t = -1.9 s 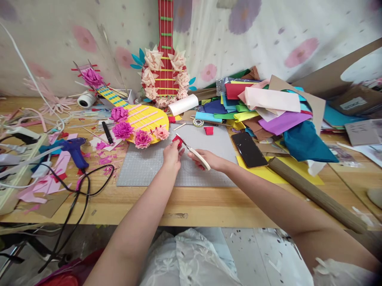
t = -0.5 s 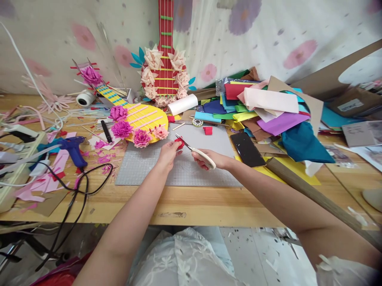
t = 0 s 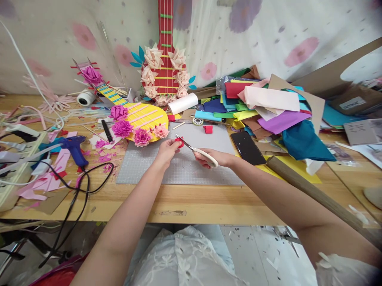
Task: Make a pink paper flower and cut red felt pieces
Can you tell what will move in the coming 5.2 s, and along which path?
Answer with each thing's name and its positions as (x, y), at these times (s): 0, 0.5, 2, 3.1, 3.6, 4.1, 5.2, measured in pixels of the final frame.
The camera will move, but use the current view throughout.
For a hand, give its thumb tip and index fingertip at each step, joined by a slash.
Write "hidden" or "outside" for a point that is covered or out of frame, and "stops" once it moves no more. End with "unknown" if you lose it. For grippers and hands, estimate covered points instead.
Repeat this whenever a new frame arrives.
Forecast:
white-handled scissors: (199, 153) (199, 152) (193, 147) (197, 145) (192, 150) stops
small red petal cutout: (180, 143) (181, 143) (184, 146) (174, 138) (177, 137) stops
left hand: (183, 142)/(181, 144) (185, 143)/(183, 144) (185, 148)/(183, 146) (174, 137)/(174, 137) (177, 137)/(176, 137) (178, 138)/(176, 138) (179, 140)/(178, 139)
right hand: (193, 153)/(199, 159) (195, 153)/(199, 159) (184, 147)/(184, 147) (187, 147)/(194, 150) (182, 149)/(189, 156) (183, 149)/(192, 155) (185, 154)/(194, 157)

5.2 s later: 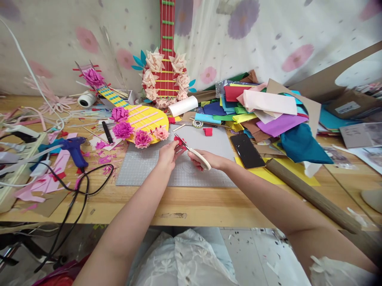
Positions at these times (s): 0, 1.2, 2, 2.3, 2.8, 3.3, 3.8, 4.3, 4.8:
left hand: (180, 142)/(178, 141) (181, 144)/(180, 146) stops
right hand: (186, 156)/(194, 159) (190, 155)/(196, 160) (193, 158)/(199, 162) (195, 156)/(201, 160) (193, 156)/(201, 153) (189, 161)/(197, 157) (189, 160)/(197, 158) (192, 161)/(198, 156) (191, 162)/(199, 156)

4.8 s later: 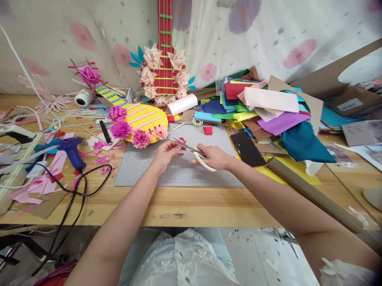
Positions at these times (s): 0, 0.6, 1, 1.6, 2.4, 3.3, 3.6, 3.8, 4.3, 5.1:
white-handled scissors: (197, 153) (200, 154) (199, 154) (200, 152) (193, 139) (196, 145) (207, 136) (211, 133) (208, 134) (204, 133)
small red petal cutout: (182, 147) (182, 147) (182, 148) (181, 147) (183, 148) (187, 150) (195, 142) (198, 137) (196, 138) (193, 138)
bunch of red paper scraps: (183, 140) (183, 140) (183, 140) (183, 140) (183, 140) (183, 140) (183, 140) (179, 144) (165, 158) (138, 159)
left hand: (184, 147)/(181, 146) (183, 148)/(180, 148) (185, 149)/(182, 148) (185, 150)/(181, 150) (185, 149)/(182, 150) (186, 149)/(186, 148) (186, 145)/(186, 142) (198, 152)/(195, 139) (170, 163)/(165, 147) (129, 146)/(127, 136)
right hand: (191, 162)/(198, 156) (193, 159)/(202, 158) (192, 162)/(199, 157) (192, 158)/(203, 157) (181, 153)/(189, 145) (188, 152)/(192, 151) (195, 143)/(201, 140) (198, 136)/(205, 136) (196, 139)/(204, 137) (191, 138)/(200, 138)

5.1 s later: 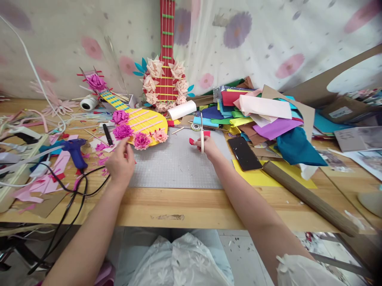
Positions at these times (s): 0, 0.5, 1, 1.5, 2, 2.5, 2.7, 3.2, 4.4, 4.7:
white-handled scissors: (202, 137) (206, 137) (197, 134) (199, 135) (204, 134) (209, 135) (209, 135) (212, 134) (214, 132) (205, 141)
long red paper strip: (207, 133) (207, 133) (207, 133) (207, 133) (207, 133) (207, 133) (207, 133) (207, 133) (202, 140) (195, 149)
bunch of red paper scraps: (139, 161) (123, 161) stops
left hand: (131, 147)/(129, 138) (116, 138)/(118, 130) (106, 128)/(104, 124) (190, 138)/(186, 141) (190, 142)/(181, 137) (187, 142)/(182, 134) (187, 141)/(185, 135) (186, 143)/(188, 143) (183, 143)/(184, 146) (198, 147)/(198, 149)
right hand: (190, 142)/(198, 142) (194, 142)/(201, 141) (186, 141)/(194, 140) (187, 140)/(195, 140) (193, 140)/(201, 139) (200, 139)/(207, 139) (200, 139)/(207, 139) (203, 137)/(209, 138) (202, 138)/(209, 136) (197, 151)/(201, 145)

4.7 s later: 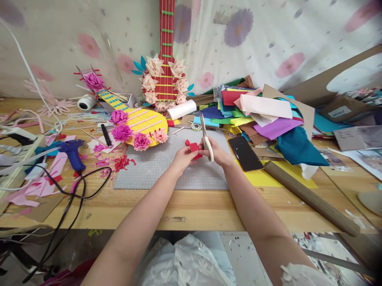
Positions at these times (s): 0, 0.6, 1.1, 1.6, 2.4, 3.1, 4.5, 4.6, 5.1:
white-handled scissors: (207, 141) (213, 144) (217, 146) stops
long red paper strip: (196, 150) (181, 148) (187, 154) (191, 157) (190, 156) (192, 152) (202, 145) (203, 144) (206, 143)
left hand: (199, 147)/(199, 150) (182, 148)/(181, 146) (184, 152)/(187, 149) (191, 151)/(186, 146) (181, 152)/(176, 149) (179, 154)/(173, 147) (174, 151)/(168, 147) stops
right hand: (197, 152)/(202, 145) (215, 147)/(216, 143) (186, 148)/(184, 140) (186, 154)/(181, 146) (195, 156)/(188, 149) (207, 151)/(201, 144) (236, 139)/(240, 138) (240, 137)/(244, 138) (250, 134)/(248, 133)

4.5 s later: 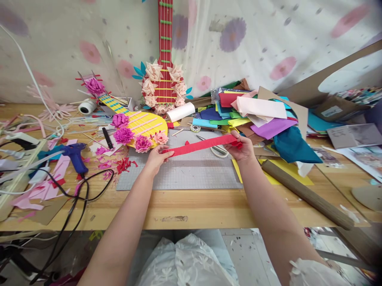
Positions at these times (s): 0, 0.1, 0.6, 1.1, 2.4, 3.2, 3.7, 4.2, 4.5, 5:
long red paper strip: (202, 145) (203, 145) (205, 144) (213, 146) (192, 161) (199, 156) (199, 154) (199, 156) (199, 154) (205, 154)
left hand: (175, 152)/(169, 148) (173, 153)/(168, 148) (174, 153)/(169, 150) (177, 153)/(172, 150) (184, 155)/(180, 151) (186, 150)/(181, 148) (175, 153)/(173, 148) (178, 152)/(173, 149) (171, 151)/(166, 148) (179, 156)/(178, 155)
right hand: (234, 139)/(238, 138) (238, 137)/(241, 138) (247, 134)/(245, 134) (256, 123)/(254, 129) (186, 158)/(186, 157) (191, 151)/(194, 153) (201, 151)/(204, 152) (202, 153)/(205, 154) (208, 153)/(210, 153) (213, 155)/(218, 155)

